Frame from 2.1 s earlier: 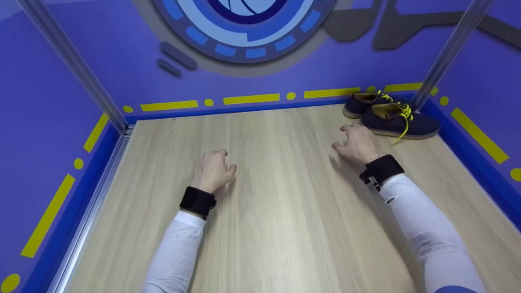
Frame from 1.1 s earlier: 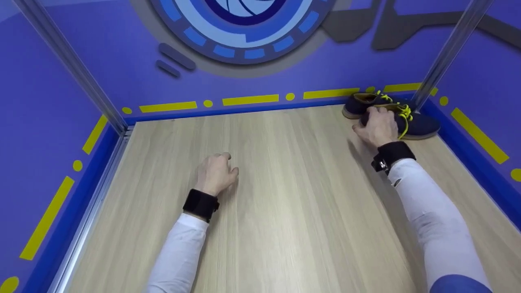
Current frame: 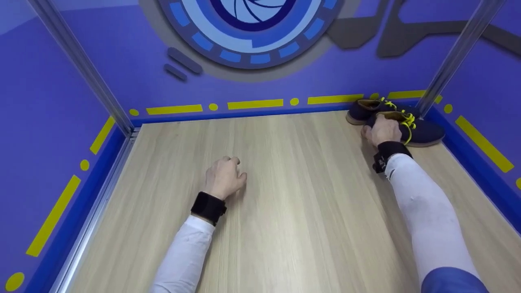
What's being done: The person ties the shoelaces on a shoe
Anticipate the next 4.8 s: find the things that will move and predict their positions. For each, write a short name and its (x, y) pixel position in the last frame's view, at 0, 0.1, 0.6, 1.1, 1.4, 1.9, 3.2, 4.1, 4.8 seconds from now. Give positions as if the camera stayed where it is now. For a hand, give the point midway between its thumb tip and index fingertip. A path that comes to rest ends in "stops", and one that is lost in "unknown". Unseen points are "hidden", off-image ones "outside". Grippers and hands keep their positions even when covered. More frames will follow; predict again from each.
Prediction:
navy shoe with yellow laces: (405, 130) (405, 131) (404, 130) (405, 131) (404, 125) (393, 117) (339, 118) (302, 141) (281, 167)
left hand: (245, 171) (245, 171) (244, 168) (247, 167) (247, 167) (249, 168) (260, 170) (274, 160) (269, 175)
right hand: (373, 127) (373, 127) (374, 127) (374, 127) (372, 123) (360, 121) (318, 135) (292, 170) (283, 201)

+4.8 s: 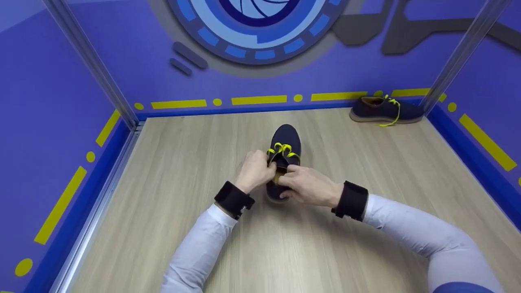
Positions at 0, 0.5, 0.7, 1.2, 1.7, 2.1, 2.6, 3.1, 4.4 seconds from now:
navy shoe with yellow laces: (284, 160) (280, 172) (280, 174) (281, 176) (281, 177) (280, 177) (280, 177) (282, 177) (287, 178)
left hand: (273, 169) (270, 181) (271, 183) (275, 178) (273, 165) (273, 163) (277, 155) (283, 149) (294, 154)
right hand: (285, 195) (286, 205) (287, 207) (287, 188) (296, 166) (293, 164) (293, 153) (293, 147) (290, 143)

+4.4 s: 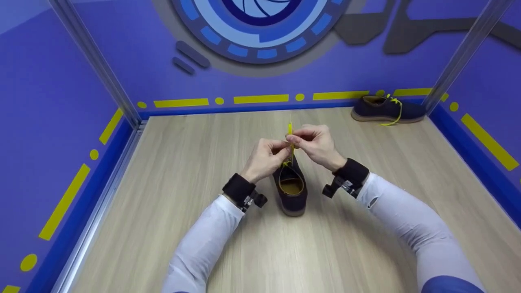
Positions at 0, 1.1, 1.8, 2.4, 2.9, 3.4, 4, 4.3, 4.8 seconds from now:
left hand: (296, 153) (290, 151) (288, 149) (288, 148) (287, 148) (282, 147) (272, 152) (269, 153) (265, 156)
right hand: (291, 141) (298, 151) (290, 157) (287, 159) (285, 147) (292, 147) (302, 155) (307, 156) (312, 160)

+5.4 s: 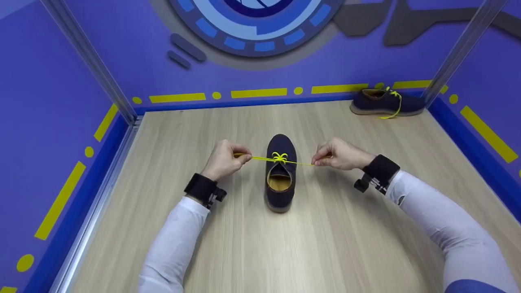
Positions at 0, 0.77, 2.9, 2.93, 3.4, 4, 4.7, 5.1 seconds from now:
left hand: (254, 159) (246, 168) (281, 161) (281, 160) (283, 159) stops
right hand: (316, 167) (324, 173) (298, 171) (298, 171) (299, 169) (300, 163) (296, 150) (286, 147)

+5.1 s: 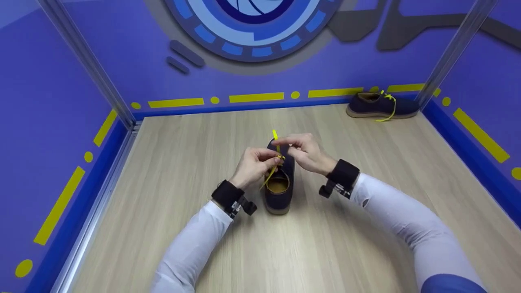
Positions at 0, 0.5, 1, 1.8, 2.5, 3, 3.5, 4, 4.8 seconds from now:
left hand: (284, 162) (286, 164) (285, 161) (280, 151) (276, 163) (275, 165) (278, 160) (278, 158) (274, 166)
right hand: (284, 149) (269, 148) (268, 147) (282, 159) stops

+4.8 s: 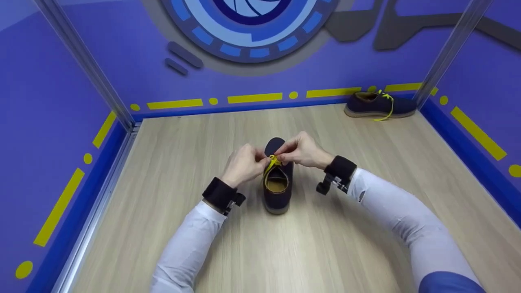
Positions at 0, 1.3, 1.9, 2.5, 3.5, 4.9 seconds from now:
left hand: (272, 165) (286, 173) (282, 158) stops

